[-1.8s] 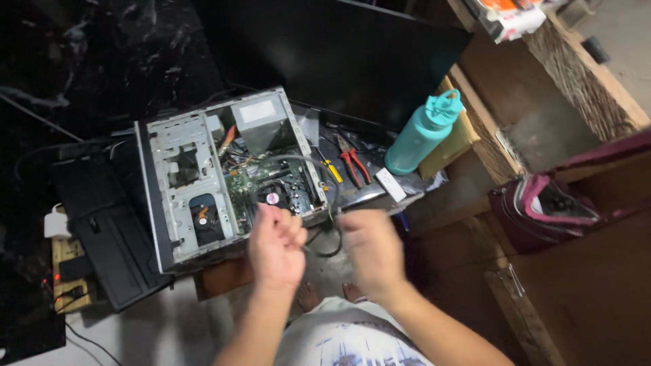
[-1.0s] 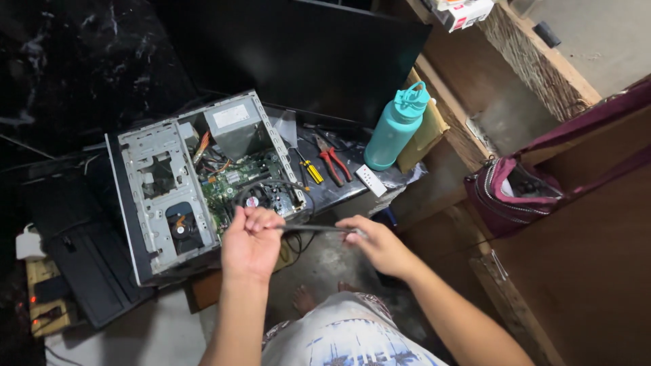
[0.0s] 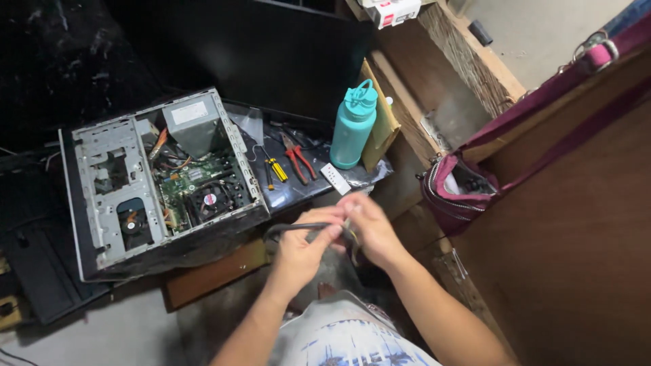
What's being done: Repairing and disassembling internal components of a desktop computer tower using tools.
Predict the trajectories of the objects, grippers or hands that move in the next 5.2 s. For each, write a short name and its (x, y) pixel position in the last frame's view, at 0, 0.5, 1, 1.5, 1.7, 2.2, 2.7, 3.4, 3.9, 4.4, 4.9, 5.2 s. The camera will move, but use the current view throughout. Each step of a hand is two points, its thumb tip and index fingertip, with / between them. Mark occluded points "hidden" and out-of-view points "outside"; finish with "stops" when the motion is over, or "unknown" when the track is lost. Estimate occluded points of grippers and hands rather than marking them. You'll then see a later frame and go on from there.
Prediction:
black power cable: (300, 227) (283, 221) (255, 205) (252, 195) (247, 191) (246, 186) (262, 197) (384, 261) outside (347, 231) (336, 205) (303, 205)
crumpled white tissue: hidden hidden hidden hidden (310, 221) (283, 208) (296, 208) hidden hidden (365, 241) (324, 237) (326, 239)
left hand: (337, 227)/(341, 219) (300, 216)/(304, 219) (270, 202)/(275, 200) (257, 195)/(262, 193) (247, 189)/(251, 188) (248, 184)/(253, 184) (262, 194)/(265, 192) (252, 240)/(252, 246) (276, 246)/(282, 263) (353, 234)/(341, 238) (306, 159)/(317, 176) (288, 143)/(302, 155)
right hand: (349, 204)/(341, 207) (350, 192)/(341, 192) (283, 230)/(290, 205) (281, 209)/(282, 201) (321, 205)/(312, 199) (278, 216)/(285, 208) (298, 215)/(301, 211) (464, 244)/(469, 236) (380, 259)/(374, 240) (358, 254)/(350, 232) (298, 246)/(303, 219) (344, 254)/(348, 252)

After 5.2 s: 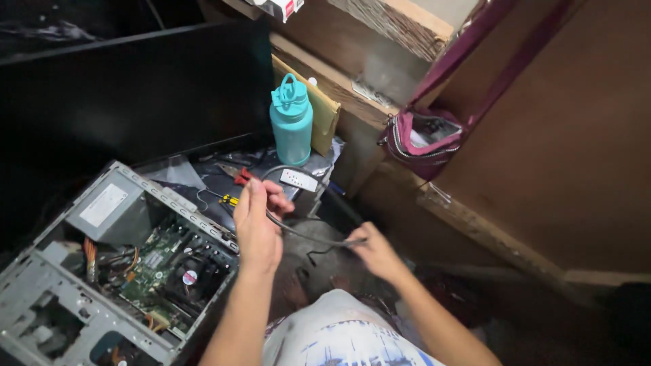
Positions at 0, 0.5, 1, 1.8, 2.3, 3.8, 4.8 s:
black power cable: (295, 229) (334, 260) (264, 238) outside outside outside outside
crumpled white tissue: (345, 254) (371, 269) (299, 179) (280, 280) outside hidden (130, 246)
left hand: (252, 184)/(272, 187) (358, 307)/(334, 203) (316, 239)/(328, 256) outside outside outside (127, 269)/(105, 262)
right hand: (352, 245)/(354, 241) (341, 286)/(347, 257) (275, 207)/(277, 197) (279, 314)/(259, 312) outside (68, 360)/(61, 347) (131, 247)/(114, 239)

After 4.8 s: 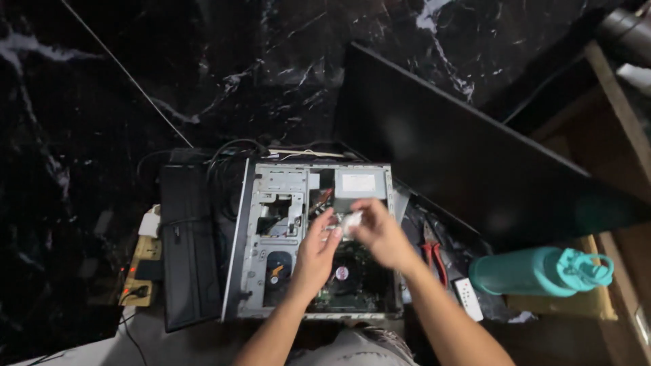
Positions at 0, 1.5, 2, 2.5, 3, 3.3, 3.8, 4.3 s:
crumpled white tissue: (351, 221) hidden hidden hidden (413, 245) (415, 276) (401, 267) (401, 267)
yellow-handled screwdriver: (410, 259) (410, 259) (410, 259) (410, 259) (410, 259) (410, 259) (410, 259) (416, 240)
left hand: (338, 232)/(331, 213) (237, 223)/(235, 206) (237, 226)/(238, 212) (239, 224)/(241, 210) (368, 267)/(366, 248) (392, 269)/(383, 250) (470, 319)/(481, 324) unknown
right hand: (353, 223)/(350, 208) (257, 194)/(260, 190) (256, 251)/(258, 247) (279, 303)/(281, 296) (412, 254)/(411, 245) (417, 284)/(416, 274) (411, 258)/(412, 251) (422, 243)/(420, 243)

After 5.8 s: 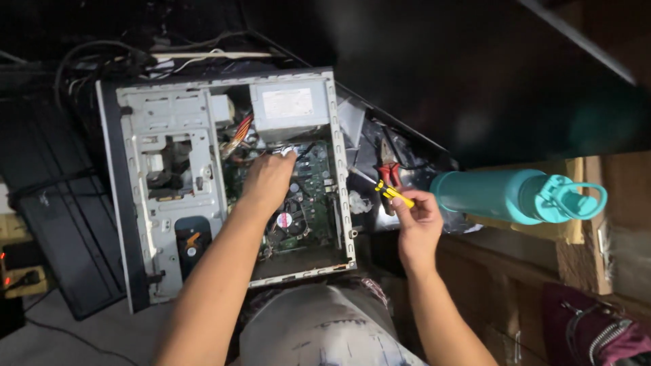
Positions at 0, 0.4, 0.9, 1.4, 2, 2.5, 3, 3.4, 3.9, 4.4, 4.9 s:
yellow-handled screwdriver: (393, 193) (394, 185) (398, 217) (385, 232) (335, 233) (286, 234) (315, 189) (315, 192) (301, 200) hidden hidden
left hand: (282, 170)/(288, 159) (273, 181)/(284, 171) (295, 236)/(307, 226) (311, 246)/(311, 234) (290, 244)/(284, 205) (295, 262)/(276, 229) (277, 210)/(285, 189) (284, 204)/(294, 194) (285, 206)/(300, 194) (286, 205)/(294, 196) (292, 207)/(293, 198)
right hand: (395, 200)/(403, 195) (399, 193)/(416, 177) (405, 224)/(421, 209) (388, 237)/(401, 220) (311, 338)/(319, 333) (309, 270)/(305, 263) (325, 196)/(322, 181) (321, 199)/(318, 181) (301, 206)/(314, 200) (292, 212)/(292, 198) (279, 205)/(297, 187)

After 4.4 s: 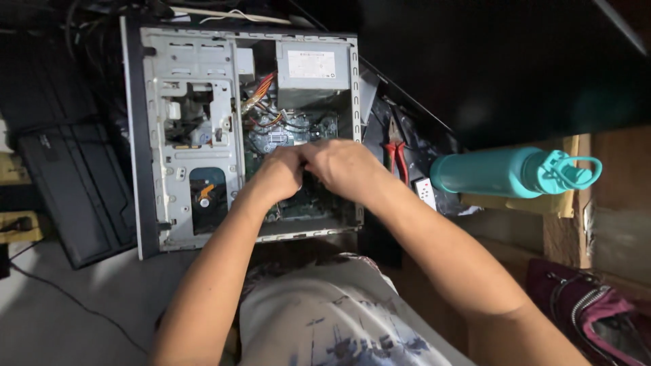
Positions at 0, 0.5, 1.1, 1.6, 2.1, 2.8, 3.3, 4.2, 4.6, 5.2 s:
left hand: (297, 168)/(304, 161) (305, 168)/(306, 160) (312, 170)/(311, 156) (312, 165)/(308, 158) (313, 170)/(312, 161) (317, 169)/(315, 159) (311, 172)/(315, 163) (315, 172)/(316, 160) stops
right hand: (309, 167)/(310, 154) (299, 157)/(315, 144) (306, 166)/(313, 152) (301, 166)/(313, 148) (303, 171)/(317, 154) (312, 168)/(319, 153) (310, 178)/(306, 160) (317, 167)/(317, 154) (303, 180)/(306, 157) (315, 180)/(302, 157)

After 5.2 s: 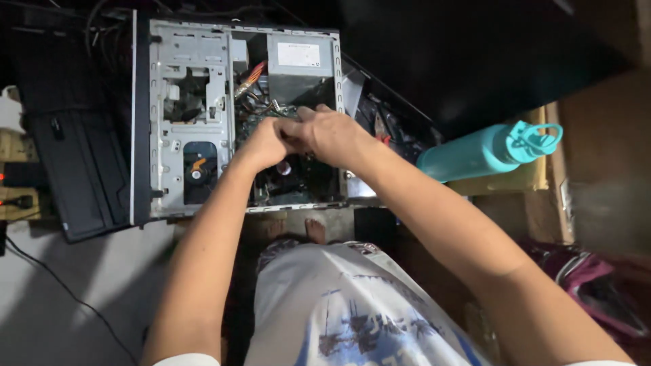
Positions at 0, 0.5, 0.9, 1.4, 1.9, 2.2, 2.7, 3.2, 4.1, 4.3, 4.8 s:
yellow-handled screwdriver: hidden hidden hidden (307, 126) (296, 116) (310, 126) (294, 120) hidden hidden hidden hidden
left hand: (305, 150)/(305, 140) (305, 144)/(308, 133) (304, 140)/(309, 126) (286, 99)/(298, 85) (266, 69)/(282, 72) (268, 69)/(285, 75) (274, 71)/(289, 75) (279, 102)/(288, 99) (269, 134)/(274, 135) (284, 132)/(290, 122) (305, 145)/(300, 127)
right hand: (297, 145)/(285, 124) (306, 133)/(292, 118) (306, 131)/(301, 118) (313, 139)/(301, 130) (298, 130)/(300, 122) (305, 128)/(323, 126) (290, 129)/(299, 117) (291, 125)/(304, 118) (297, 138)/(305, 127) (300, 136)/(293, 128) (300, 138)/(298, 120)

